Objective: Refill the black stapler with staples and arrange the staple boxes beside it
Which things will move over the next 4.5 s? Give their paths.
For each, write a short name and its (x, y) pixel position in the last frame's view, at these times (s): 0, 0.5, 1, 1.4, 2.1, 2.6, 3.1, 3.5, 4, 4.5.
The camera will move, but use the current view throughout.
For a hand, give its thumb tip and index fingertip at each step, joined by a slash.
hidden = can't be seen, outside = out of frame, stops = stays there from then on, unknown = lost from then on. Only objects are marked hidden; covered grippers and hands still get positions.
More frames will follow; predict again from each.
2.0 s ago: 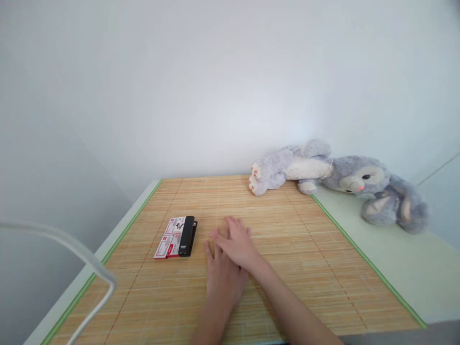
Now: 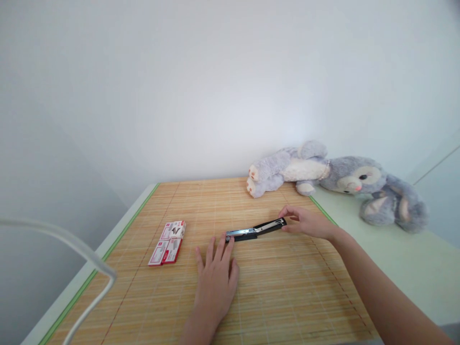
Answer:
black stapler: (254, 231) (253, 232) (253, 232) (253, 232) (253, 232) (253, 232) (253, 232) (253, 232) (253, 232) (241, 247)
red and white staple box with grey picture: (171, 251) (171, 251) (235, 264) (252, 259) (246, 258) (246, 258) (251, 256) (254, 258) (250, 261) (250, 261)
silver strip of staples: hidden hidden hidden hidden hidden (246, 250) (260, 250) (257, 255) (250, 255) (238, 245)
left hand: (229, 261)/(235, 239) (178, 256)/(172, 244) (228, 274)/(229, 250) (246, 271)/(247, 252) (239, 269)/(240, 256) (239, 269)/(240, 256) (238, 268)/(240, 256) (243, 269)/(246, 255) (232, 248)/(225, 230) (236, 256)/(235, 246)
right hand: (285, 227)/(281, 220) (295, 219)/(293, 201) (254, 252)/(254, 260) (260, 254)/(269, 268) (255, 256)/(250, 259) (251, 252)/(249, 255) (265, 251)/(264, 252) (266, 266)/(261, 257) (252, 262)/(249, 256) (246, 245)/(245, 244)

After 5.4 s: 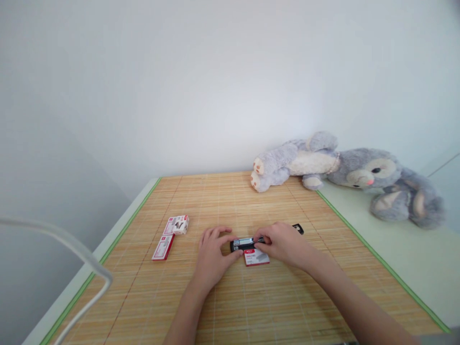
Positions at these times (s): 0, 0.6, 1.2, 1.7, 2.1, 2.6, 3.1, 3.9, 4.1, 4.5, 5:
black stapler: (250, 242) (260, 240) (256, 241) (245, 241) (256, 233) (271, 227) (271, 229) (254, 231) stops
red and white staple box with grey picture: (257, 257) (257, 257) (257, 257) (257, 257) (257, 257) (276, 264) (262, 254) (244, 240) stops
white staple box with red border: (162, 247) (162, 247) (162, 247) (162, 247) (162, 247) (162, 247) (162, 247) (162, 247) (162, 247) (166, 244) (206, 255)
left hand: (241, 251)/(240, 241) (241, 252)/(240, 241) (241, 253)/(241, 242) (241, 252)/(241, 243) (237, 251)/(237, 233) (266, 277)/(285, 258) (260, 268)/(262, 250) (241, 253)/(242, 224) (244, 254)/(241, 221) (179, 238)/(165, 227) (208, 261)/(195, 237)
right hand: (260, 245)/(257, 246) (280, 241)/(269, 219) (274, 231)/(269, 224) (240, 249)/(237, 241) (260, 237)/(262, 232) (271, 232)/(270, 224) (276, 225)/(270, 227) (254, 254)/(255, 239) (254, 254)/(255, 238) (254, 256)/(255, 230) (254, 255)/(255, 232)

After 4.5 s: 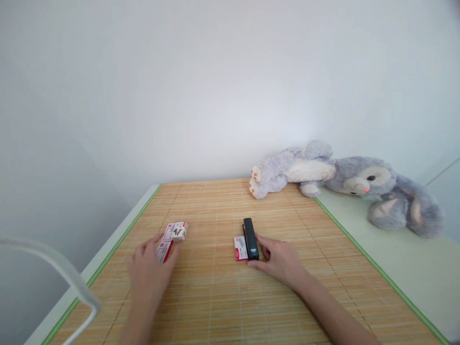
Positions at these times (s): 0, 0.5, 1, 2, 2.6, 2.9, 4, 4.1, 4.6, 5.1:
white staple box with red border: (164, 251) (203, 263) (233, 248) (241, 247) (241, 247) (241, 247) hidden hidden hidden hidden
white staple box with red border: (169, 232) (169, 232) (169, 232) (170, 231) (167, 251) (226, 248) (241, 244) stops
small white box with black clip picture: (180, 231) (180, 231) (180, 231) (180, 231) (180, 231) (180, 231) (185, 229) (192, 230) (233, 224) (238, 226)
left hand: (177, 244)/(164, 234) (205, 269)/(193, 244) (237, 261)/(227, 244) (177, 230)/(170, 213) (170, 258)/(164, 241) (225, 261)/(225, 235) (184, 226)/(183, 221) (194, 225)/(192, 221) (233, 220)/(230, 217) (231, 220)/(232, 218)
right hand: (251, 265)/(252, 237) (251, 263)/(253, 240) (252, 263)/(252, 242) (252, 263)/(252, 243) (252, 263)/(253, 244) (253, 263)/(253, 244) (252, 263)/(252, 243) (252, 263)/(253, 245) (252, 263)/(254, 248) (252, 263)/(255, 251)

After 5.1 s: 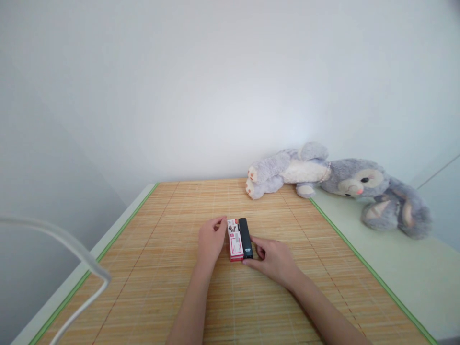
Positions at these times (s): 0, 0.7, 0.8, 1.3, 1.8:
black stapler: (245, 238) (246, 238) (246, 237) (256, 237) (304, 231)
white staple box with red border: (236, 244) (236, 245) (237, 244) (247, 244) (295, 238)
small white box with black clip picture: (233, 226) (233, 226) (233, 226) (242, 225) (286, 222)
left hand: (226, 219)/(228, 218) (236, 261)/(239, 230) (235, 261)/(238, 231) (245, 262)/(247, 232) (298, 256)/(289, 227)
right hand: (246, 263)/(250, 250) (241, 264)/(243, 242) (241, 263)/(243, 243) (255, 261)/(252, 248) (305, 256)/(300, 244)

